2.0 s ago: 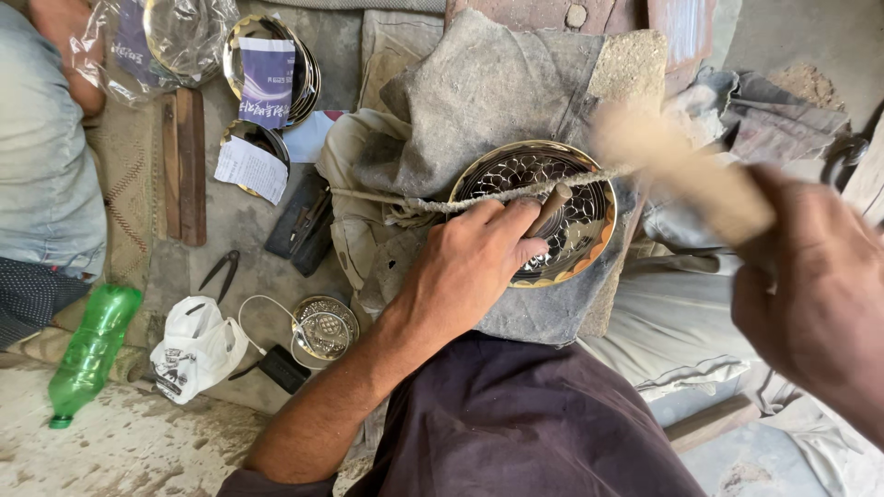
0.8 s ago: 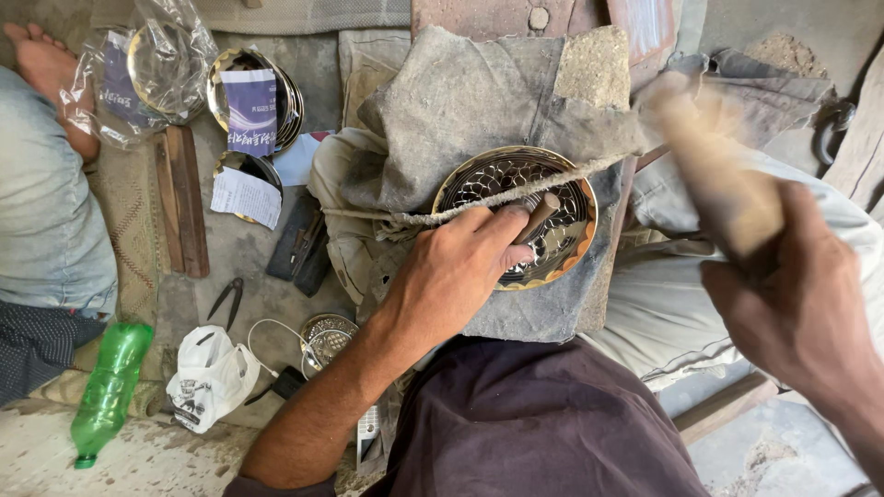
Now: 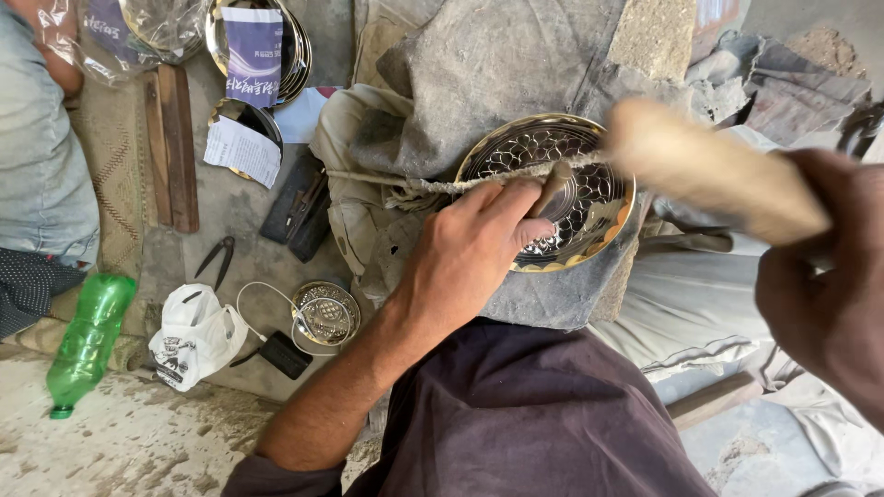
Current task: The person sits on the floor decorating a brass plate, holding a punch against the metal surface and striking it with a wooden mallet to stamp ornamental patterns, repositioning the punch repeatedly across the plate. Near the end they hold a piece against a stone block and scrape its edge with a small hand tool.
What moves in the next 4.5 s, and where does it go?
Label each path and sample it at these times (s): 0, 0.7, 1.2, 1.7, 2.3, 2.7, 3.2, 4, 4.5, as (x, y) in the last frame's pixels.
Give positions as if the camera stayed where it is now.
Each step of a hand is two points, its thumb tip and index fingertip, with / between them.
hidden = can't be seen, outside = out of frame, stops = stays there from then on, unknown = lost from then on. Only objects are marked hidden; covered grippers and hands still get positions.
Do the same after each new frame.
wooden mallet: (725, 179) (754, 128) (806, 125) (823, 133) (738, 174) (746, 174) (835, 171) (746, 140) (663, 189)
metal punch: (551, 188) (541, 186) (549, 189) (551, 193) (556, 195) (562, 197) (553, 194) (531, 192) (532, 200)
left hand: (556, 229)/(541, 191) (547, 226)/(530, 186) (548, 229)/(535, 189) (546, 230)/(534, 195) (543, 233)/(538, 193) (544, 234)/(548, 190) (551, 229)/(541, 185) (536, 229)/(519, 196) (534, 235)/(515, 208)
right hand: (777, 242)/(799, 170) (774, 204)/(775, 140) (793, 195)/(772, 131) (753, 224)/(785, 163) (745, 234)/(795, 172) (763, 242)/(809, 171) (767, 244)/(790, 175) (757, 215)/(765, 163) (769, 216)/(762, 151)

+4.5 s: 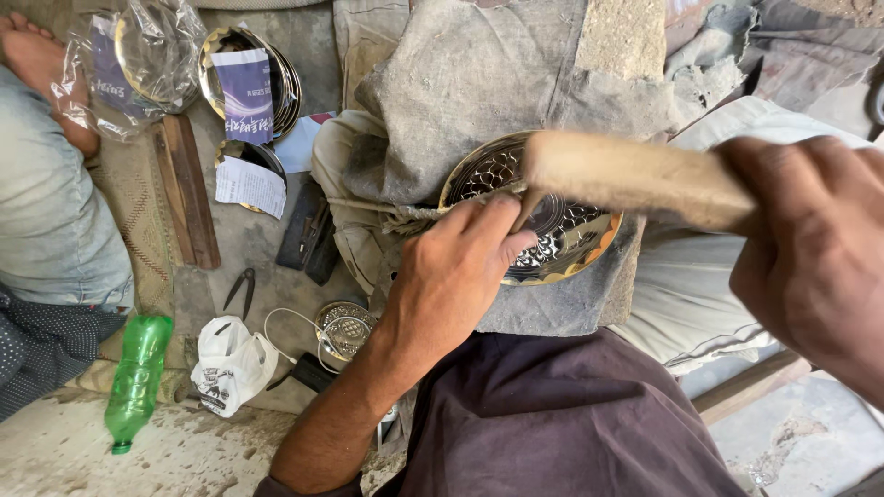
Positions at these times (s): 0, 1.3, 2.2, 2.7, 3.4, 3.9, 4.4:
wooden mallet: (663, 179) (730, 175) (746, 105) (662, 170) (694, 154) (726, 189) (686, 101)
metal punch: (528, 206) (546, 206) (516, 211) (521, 221) (534, 206) (538, 192) (442, 156)
left hand: (534, 241)/(511, 216) (534, 249)/(528, 204) (538, 243)/(512, 216) (539, 244)/(514, 213) (542, 245)/(522, 208) (547, 229)/(535, 182) (458, 177)/(441, 162)
right hand: (782, 197)/(764, 130) (788, 255)/(777, 198) (772, 201)/(767, 149) (792, 168)/(761, 102) (777, 177)/(770, 105) (808, 208)/(784, 151) (627, 176)/(668, 113)

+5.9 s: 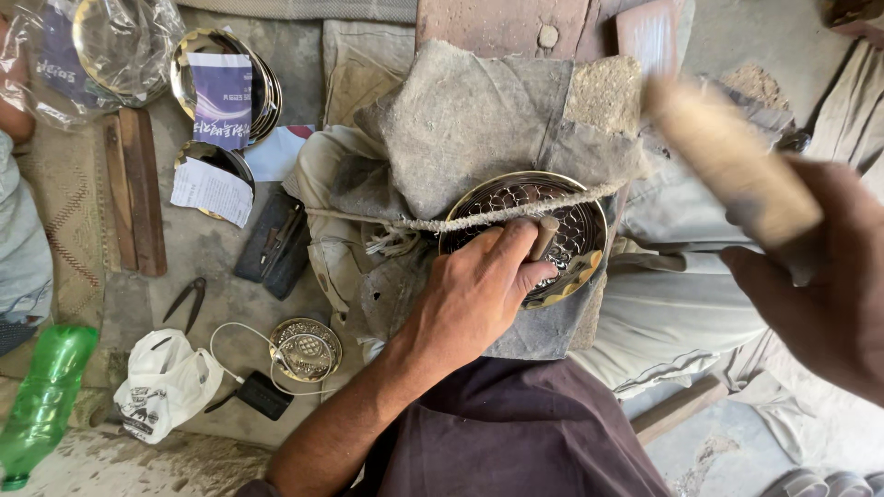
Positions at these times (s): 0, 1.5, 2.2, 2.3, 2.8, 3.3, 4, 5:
wooden mallet: (739, 173) (664, 246) (664, 233) (683, 211) (711, 197) (711, 203) (567, 163) (595, 184)
metal punch: (543, 240) (541, 255) (546, 248) (547, 249) (543, 248) (551, 240) (486, 250) (506, 243)
left hand: (554, 273)/(539, 229) (549, 283)/(546, 230) (557, 278)/(548, 238) (554, 280)/(547, 238) (548, 281)/(538, 237) (554, 274)/(546, 232) (520, 260)/(488, 260) (532, 259)/(503, 255)
right hand: (729, 249)/(763, 170) (752, 255)/(727, 222) (762, 256)/(728, 210) (763, 249)/(740, 197) (753, 241)/(731, 189) (762, 246)/(758, 192) (682, 223)/(641, 131) (675, 216)/(639, 159)

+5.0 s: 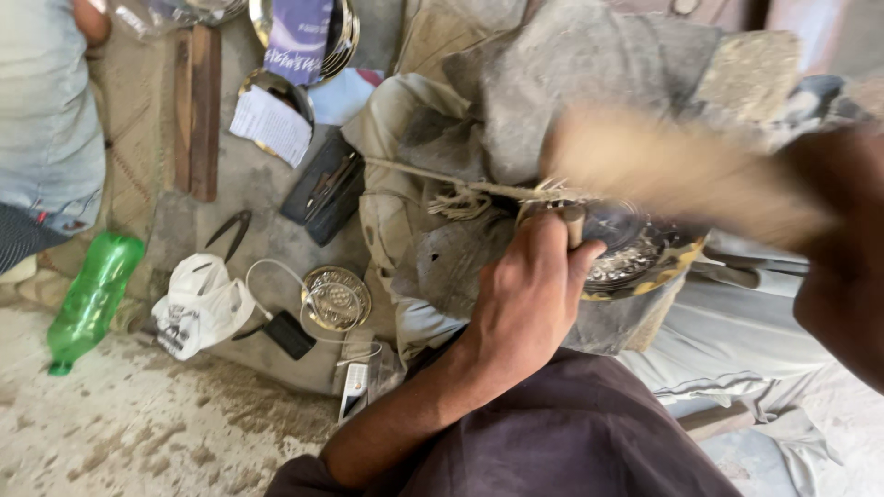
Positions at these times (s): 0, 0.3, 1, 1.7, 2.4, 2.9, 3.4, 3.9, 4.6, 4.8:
wooden mallet: (691, 179) (669, 201) outside (813, 283) outside (758, 281) (846, 323) (846, 286) (844, 312) (881, 269)
metal punch: (573, 228) (554, 239) (615, 240) (652, 253) (647, 252) (649, 252) (653, 257) (653, 240) (642, 235) (631, 233)
left hand: (598, 250)/(566, 241) (585, 251)/(553, 245) (600, 279)/(610, 235) (624, 290)/(654, 237) (616, 284)/(648, 238) (620, 281)/(650, 240) (621, 279)/(656, 239) (628, 274)/(659, 226) (619, 266)/(645, 217) (612, 265)/(632, 217)
right hand: (778, 230)/(754, 159) (786, 224)/(774, 164) (808, 327)/(841, 278) (785, 367)/(857, 308) (771, 340)/(805, 306) (792, 349)/(816, 305) (783, 354)/(836, 316) (813, 343)/(843, 287) (781, 310)/(808, 267) (774, 318)/(820, 278)

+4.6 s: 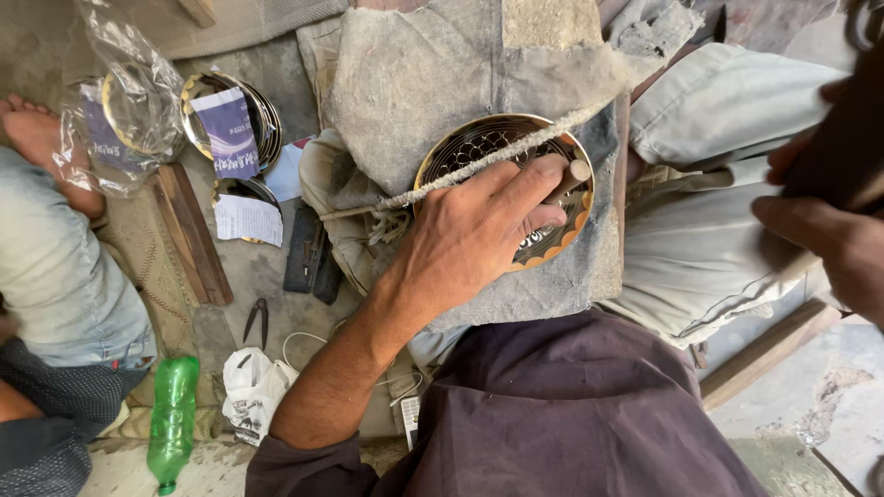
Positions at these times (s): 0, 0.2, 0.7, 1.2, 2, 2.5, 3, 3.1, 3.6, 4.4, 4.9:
wooden mallet: (836, 166) (844, 106) (735, 157) (706, 185) (739, 183) (801, 119) (749, 68) (718, 39) (625, 125) (659, 81) (649, 58)
metal punch: (568, 181) (559, 183) (550, 187) (554, 189) (588, 176) (550, 161) (506, 185) (504, 183) (502, 192) (510, 188) (516, 179)
left hand: (563, 219)/(561, 164) (556, 220)/(550, 169) (544, 220)/(542, 174) (535, 217)/(551, 176) (552, 205)/(578, 160) (564, 194)/(557, 156) (530, 207)/(501, 177) (529, 208)/(499, 177) (524, 208)/(495, 184) (531, 219)/(505, 175) (535, 212)/(511, 179)
right hand: (771, 190)/(775, 136) (760, 203)/(784, 143) (771, 201)/(785, 127) (780, 210)/(762, 152) (748, 248)/(775, 195) (836, 218)/(840, 178) (793, 157)/(781, 107) (768, 120)/(729, 70) (757, 104)/(702, 54) (763, 82)/(711, 20) (761, 88)/(722, 29)

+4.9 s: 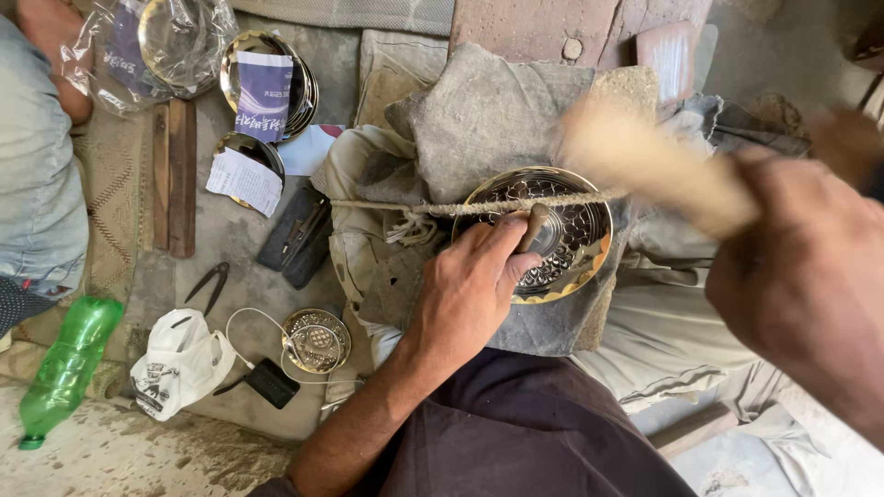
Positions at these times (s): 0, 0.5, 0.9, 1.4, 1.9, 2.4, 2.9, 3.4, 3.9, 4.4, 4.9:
wooden mallet: (670, 168) (754, 113) (715, 129) (642, 178) (657, 187) (685, 196) (675, 168) (699, 157) (657, 210) (650, 238) (767, 147)
metal punch: (532, 228) (514, 224) (518, 221) (522, 227) (526, 229) (533, 225) (526, 228) (527, 231) (526, 241) (520, 245) (517, 231)
right hand: (745, 220)/(730, 167) (705, 210)/(734, 126) (731, 186)/(696, 145) (763, 204)/(732, 128) (756, 217)/(719, 169) (755, 240)/(720, 191) (751, 232)/(718, 180) (738, 230)/(708, 178) (740, 241)/(709, 187) (758, 266)/(725, 207) (747, 225)/(712, 180)

